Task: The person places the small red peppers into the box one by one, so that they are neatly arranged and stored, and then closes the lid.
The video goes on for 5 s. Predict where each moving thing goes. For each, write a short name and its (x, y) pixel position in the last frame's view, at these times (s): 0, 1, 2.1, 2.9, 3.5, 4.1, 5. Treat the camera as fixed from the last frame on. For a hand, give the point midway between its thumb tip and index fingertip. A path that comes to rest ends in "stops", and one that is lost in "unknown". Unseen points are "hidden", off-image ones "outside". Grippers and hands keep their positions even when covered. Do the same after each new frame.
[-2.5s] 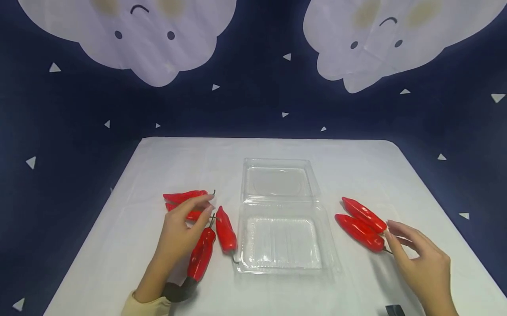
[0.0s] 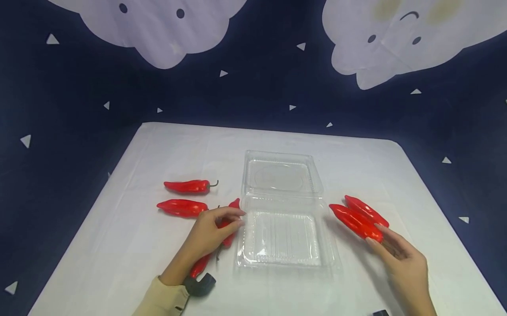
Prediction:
red pepper: (356, 223) (283, 223) (278, 218) stops
right hand: (374, 232) (299, 227) (295, 222) (313, 214) (360, 200) (396, 203) (381, 217)

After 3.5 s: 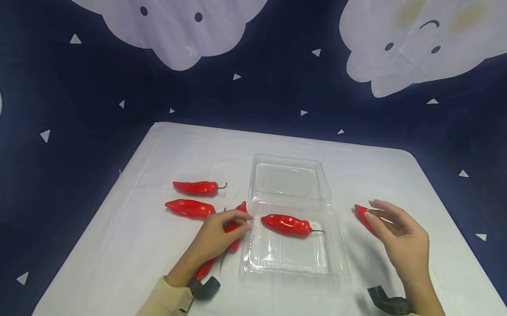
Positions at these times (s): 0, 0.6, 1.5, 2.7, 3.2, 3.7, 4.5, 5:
red pepper: (367, 219) (367, 219) (378, 224) (376, 221) (363, 217) (341, 211) (309, 224) (288, 234)
right hand: (372, 210) (408, 215) (392, 228) (389, 228) (376, 224) (354, 215) (324, 228) (304, 239)

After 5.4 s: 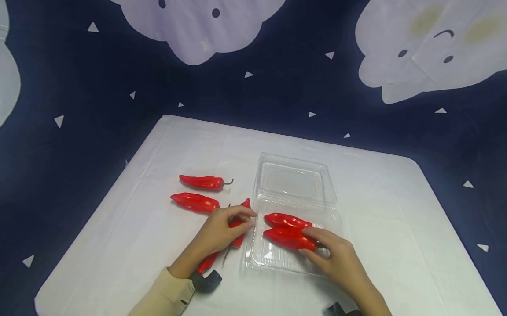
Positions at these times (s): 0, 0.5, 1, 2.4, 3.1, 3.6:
right hand: (302, 243) (303, 242) (303, 241) (349, 230) (340, 232) (340, 233)

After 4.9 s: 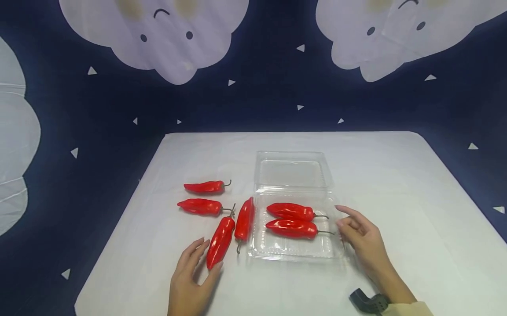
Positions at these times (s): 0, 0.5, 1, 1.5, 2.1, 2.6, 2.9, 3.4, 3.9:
red pepper: (221, 241) (221, 242) (212, 237) (208, 239) (208, 221) (249, 216) (276, 226) (294, 237) (293, 243)
left hand: (216, 253) (216, 255) (206, 251) (197, 252) (194, 234) (235, 225) (260, 231) (284, 238) (285, 246)

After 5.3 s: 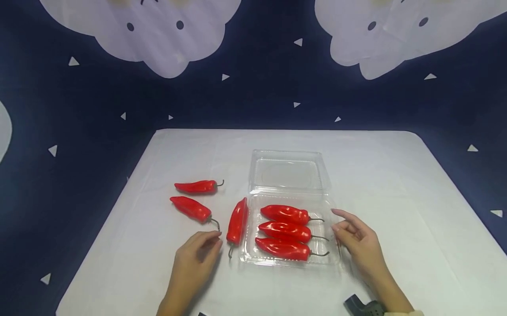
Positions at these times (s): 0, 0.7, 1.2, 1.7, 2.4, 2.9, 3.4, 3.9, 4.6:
red pepper: (238, 222) (236, 223) (237, 223) (228, 216) (228, 213) (227, 198) (268, 203) (295, 213) (296, 207)
left hand: (221, 239) (243, 242) (236, 240) (221, 227) (213, 221) (210, 204) (250, 205) (280, 212) (281, 208)

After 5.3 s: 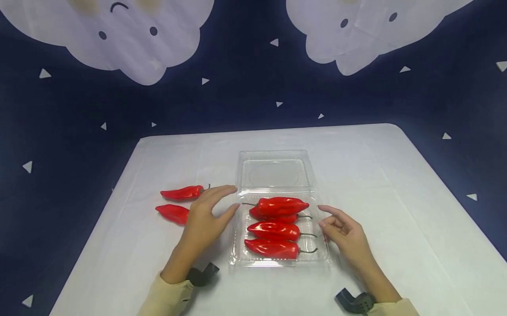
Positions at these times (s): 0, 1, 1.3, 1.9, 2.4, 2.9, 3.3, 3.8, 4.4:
red pepper: (176, 214) (176, 214) (176, 215) (182, 219) (178, 215) (188, 198) (236, 209) (270, 227) (273, 223)
left hand: (238, 199) (152, 207) (159, 206) (165, 216) (159, 213) (167, 196) (214, 207) (249, 227) (256, 227)

